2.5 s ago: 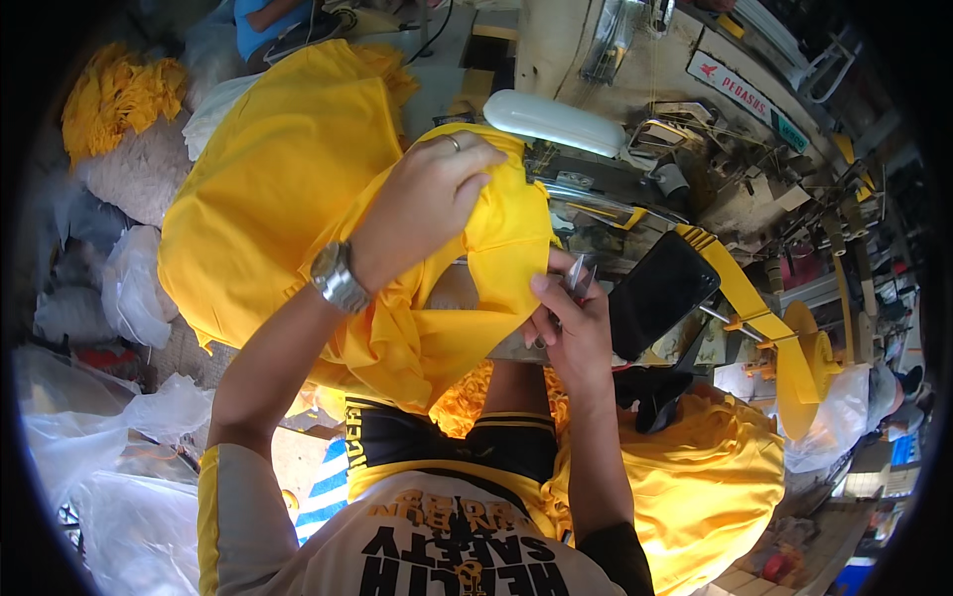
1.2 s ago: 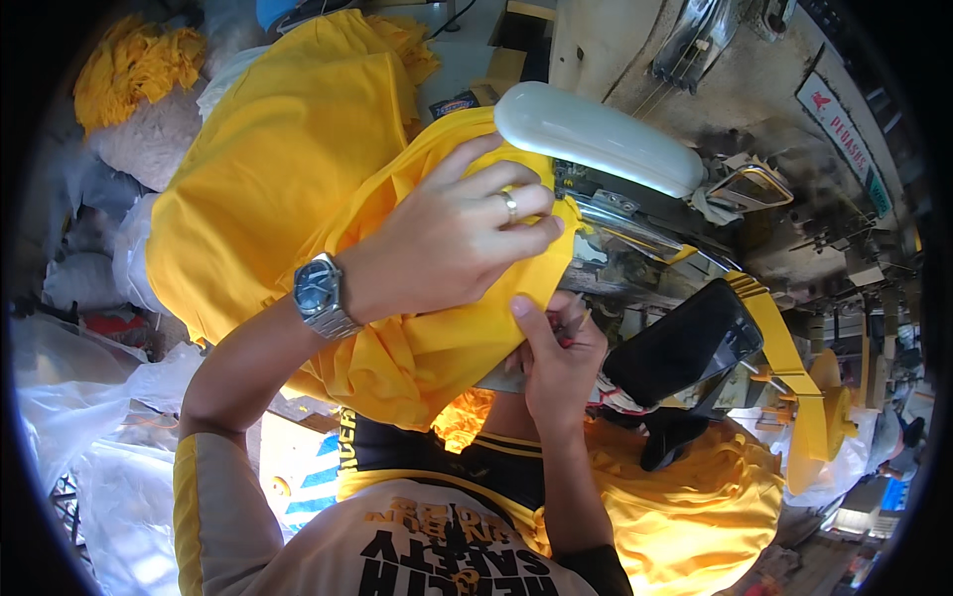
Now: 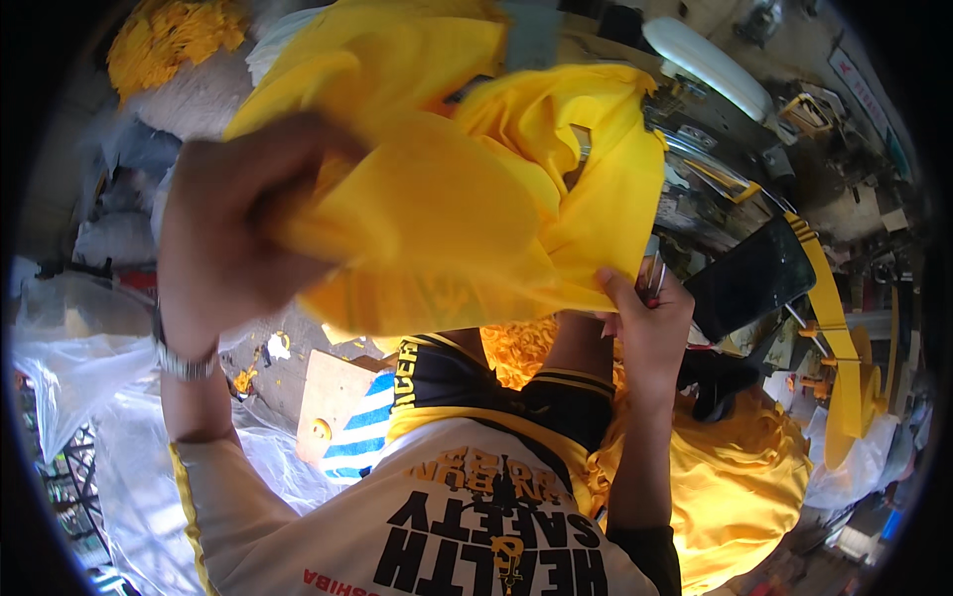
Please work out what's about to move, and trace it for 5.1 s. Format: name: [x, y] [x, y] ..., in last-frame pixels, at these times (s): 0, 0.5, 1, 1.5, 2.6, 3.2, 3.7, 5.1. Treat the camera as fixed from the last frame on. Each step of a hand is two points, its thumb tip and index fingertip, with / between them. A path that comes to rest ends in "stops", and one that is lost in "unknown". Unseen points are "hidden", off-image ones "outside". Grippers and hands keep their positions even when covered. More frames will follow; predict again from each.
yellow sleeveless shirt with logo: [476, 216] [452, 211] [471, 205] [527, 242] [546, 190] [538, 162] [530, 140] [491, 155]
metal thread snips: [651, 274] [656, 262] [649, 258] [651, 278] [664, 255] [650, 253] [663, 239] [655, 249]
left hand: [340, 227]/[339, 163] [445, 142]/[452, 128] [451, 152]/[462, 136] [354, 312]/[493, 112] [433, 222]/[463, 153] [456, 172]/[511, 81] [398, 149]/[461, 62] [657, 491]/[725, 470]
right hand: [609, 271]/[612, 285] [613, 255]/[613, 260] [607, 250]/[605, 251] [613, 270]/[610, 283] [627, 238]/[619, 256] [618, 233]/[616, 241] [623, 229]/[621, 231] [613, 236]/[614, 235]

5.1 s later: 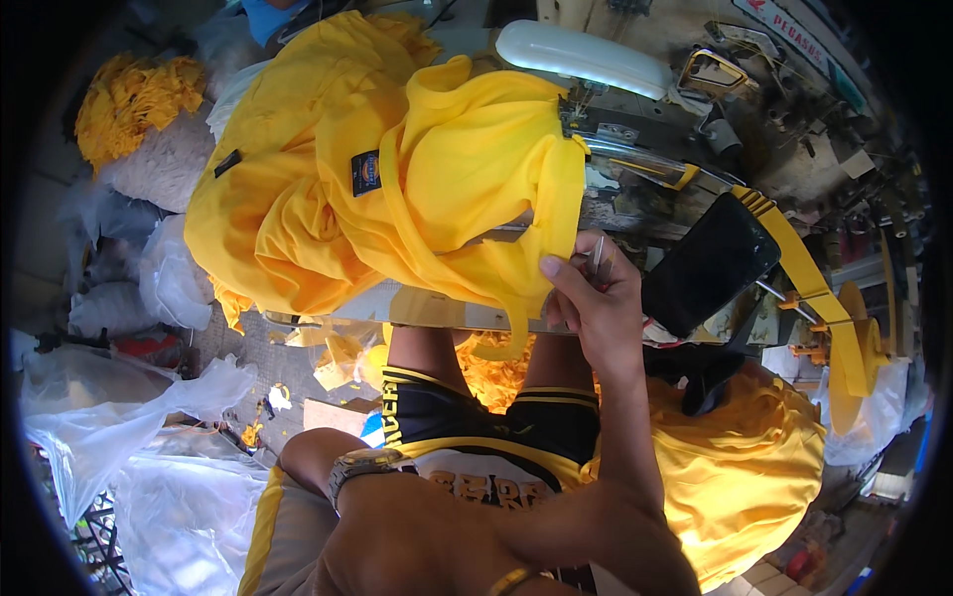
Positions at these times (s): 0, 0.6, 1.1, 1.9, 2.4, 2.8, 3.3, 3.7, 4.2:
yellow sleeveless shirt with logo: [417, 201] [426, 205] [423, 202] [431, 169] [405, 168] [387, 158] [367, 185] [350, 226] [423, 388]
metal thread snips: [597, 261] [596, 263] [592, 283] [611, 295] [615, 241] [581, 250] [539, 265] [593, 216] hidden
left hand: [599, 515]/[663, 492] [658, 584]/[707, 561] [546, 461]/[565, 444] [529, 265]/[538, 243] [524, 201]/[551, 189] [522, 169]/[548, 152] [506, 142]/[523, 110] [491, 204]/[486, 159] [578, 484]/[608, 454]
right hand: [550, 256]/[553, 254] [547, 260]/[547, 254] [547, 274]/[545, 277] [561, 284]/[580, 244] [574, 215]/[576, 191] [562, 239]/[578, 161] [507, 274]/[539, 178] [579, 224]/[602, 209] [535, 236]/[531, 225]

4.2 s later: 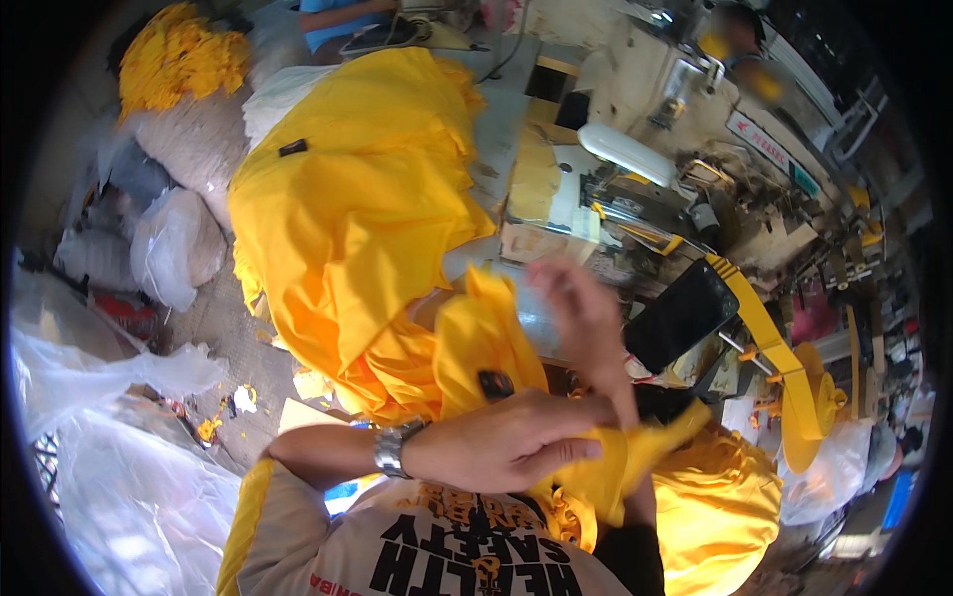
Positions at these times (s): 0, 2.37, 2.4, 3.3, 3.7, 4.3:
yellow sleeveless shirt with logo: [469, 365] [263, 287] [318, 263] [507, 292] [539, 305] [548, 286]
left hand: [587, 454]/[611, 428] outside outside [579, 213]/[590, 205] [551, 241]/[600, 217] [532, 232]/[548, 209]
right hand: [559, 272]/[553, 265] [598, 494]/[601, 488] [595, 509]/[596, 503] [576, 273]/[571, 289] [589, 281]/[583, 298] [589, 268]/[586, 291]

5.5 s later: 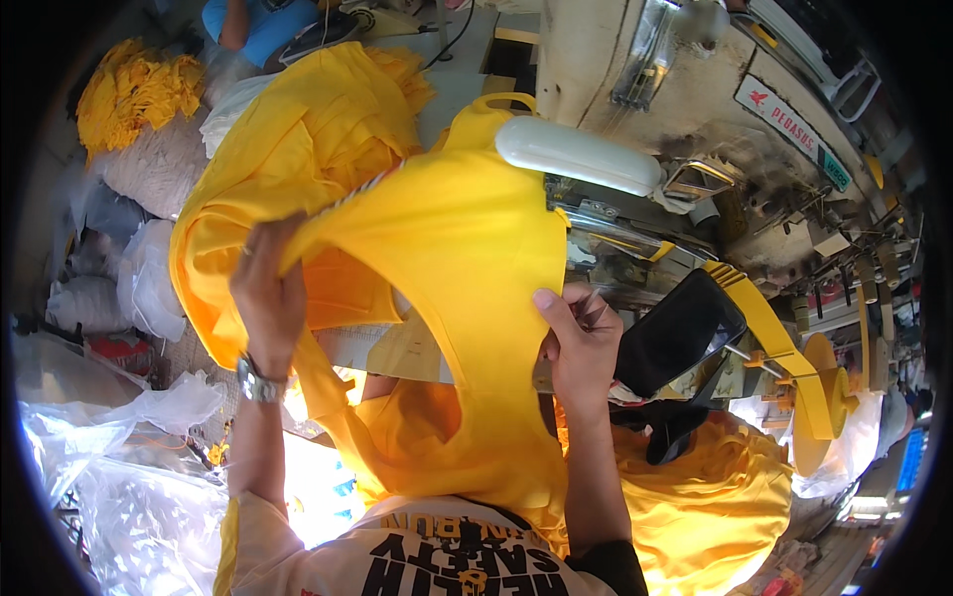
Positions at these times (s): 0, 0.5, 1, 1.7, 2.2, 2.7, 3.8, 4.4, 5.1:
yellow sleeveless shirt with logo: [462, 268] [450, 247] [438, 280] [449, 283] [431, 279] [440, 273] [399, 237] [382, 233] [384, 250]
metal thread snips: [581, 313] [585, 310] [597, 307] [592, 327] [582, 326] [588, 323] [585, 320] [564, 309] [506, 343]
left hand: [280, 262]/[297, 215] [463, 342]/[450, 312] [481, 313]/[475, 285] [415, 335]/[420, 303] [363, 334]/[350, 309] [353, 307]/[322, 272] [493, 322]/[532, 300] [503, 261]/[532, 238] [506, 224]/[505, 180]
right hand: [542, 291]/[546, 305] [540, 294]/[548, 303] [547, 293]/[556, 297] [546, 312]/[544, 314] [536, 314]/[539, 314] [539, 313]/[544, 307] [546, 300]/[566, 276] [541, 282]/[558, 235] [490, 356]/[509, 316]

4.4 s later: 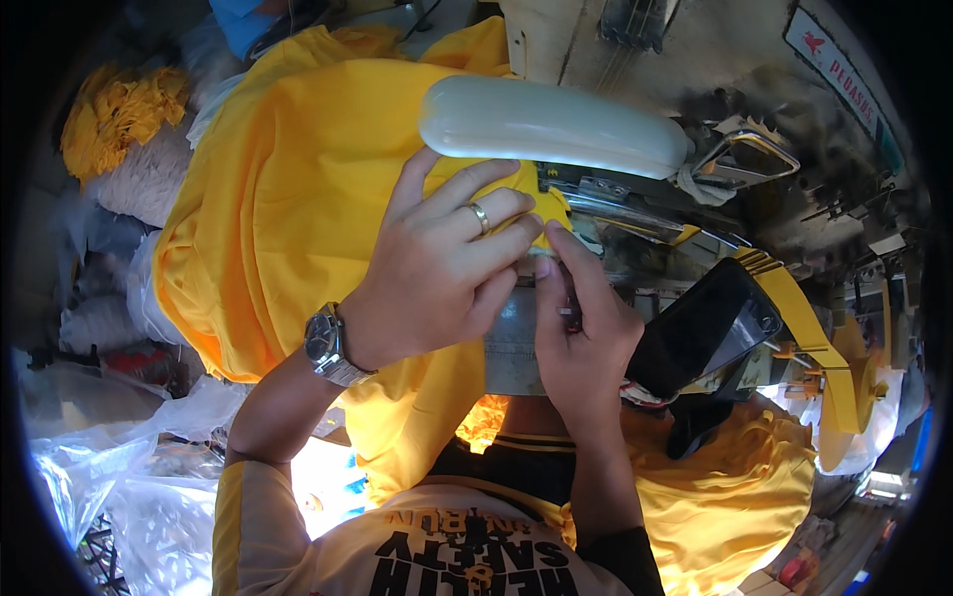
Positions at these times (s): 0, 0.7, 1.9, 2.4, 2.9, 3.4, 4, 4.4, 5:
yellow sleeveless shirt with logo: [350, 238] [359, 254] [375, 328] [472, 398] [641, 527] hidden hidden hidden hidden
yellow sleeveless shirt with logo: hidden hidden hidden hidden [239, 233] [301, 354] [290, 295] [407, 333] [420, 319]
metal thread snips: [570, 310] [507, 346] hidden hidden hidden hidden hidden hidden hidden
left hand: [493, 257]/[527, 228] [497, 210]/[492, 158] [354, 258]/[381, 239] [223, 177]/[230, 144] [530, 522]/[583, 509] [344, 484]/[331, 471] [289, 153]/[292, 136] [547, 189]/[541, 174] [489, 255]/[542, 214]
right hand: [542, 277]/[558, 222] [490, 360]/[509, 314] [515, 219]/[541, 205] [825, 487]/[854, 461] [640, 485]/[662, 448] [322, 423]/[283, 375] [339, 314]/[358, 315] [553, 399]/[551, 410] [549, 421]/[543, 428]

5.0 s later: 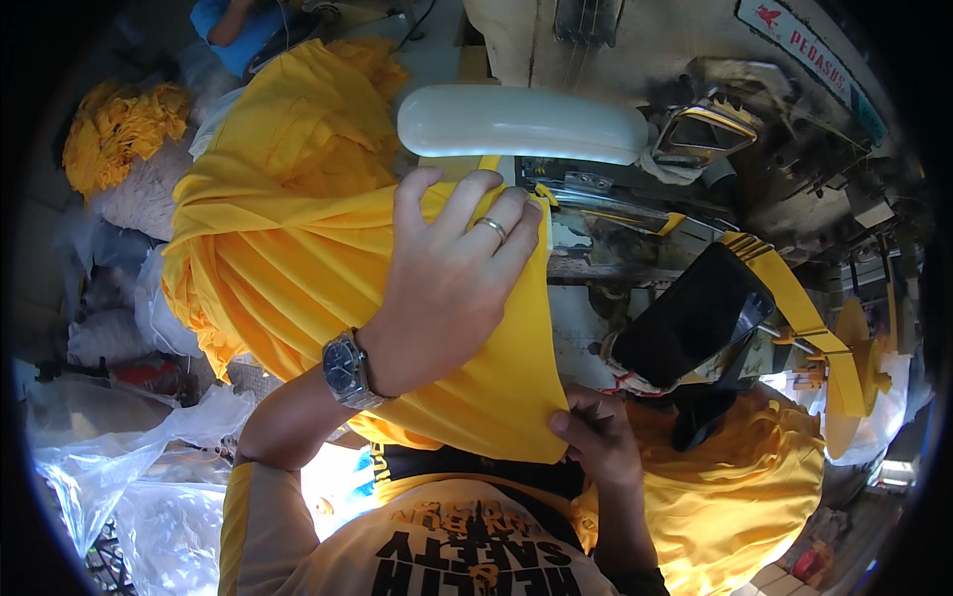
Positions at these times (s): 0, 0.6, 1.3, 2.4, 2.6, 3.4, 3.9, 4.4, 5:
yellow sleeveless shirt with logo: [417, 313] [458, 281] [420, 261] [413, 244] [410, 218] [383, 215] [395, 219] [401, 292] [379, 286]
metal thread snips: hidden [594, 374] [592, 307] [584, 312] [588, 309] [598, 276] [589, 306] [601, 299] [596, 305]
left hand: [483, 251]/[531, 210] [421, 321]/[422, 280] [336, 218]/[312, 209] [266, 139]/[249, 128] [260, 89]/[243, 68] [503, 247]/[530, 218] [484, 393]/[478, 375] [383, 391]/[396, 354] [218, 245]/[217, 219]
right hand: [550, 413]/[544, 419] [550, 363]/[552, 381] [544, 291]/[538, 304] [529, 308]/[530, 311] [529, 308]/[531, 310] [543, 261]/[556, 239] [532, 299]/[530, 298] [544, 289]/[542, 291] [544, 304]/[542, 303]

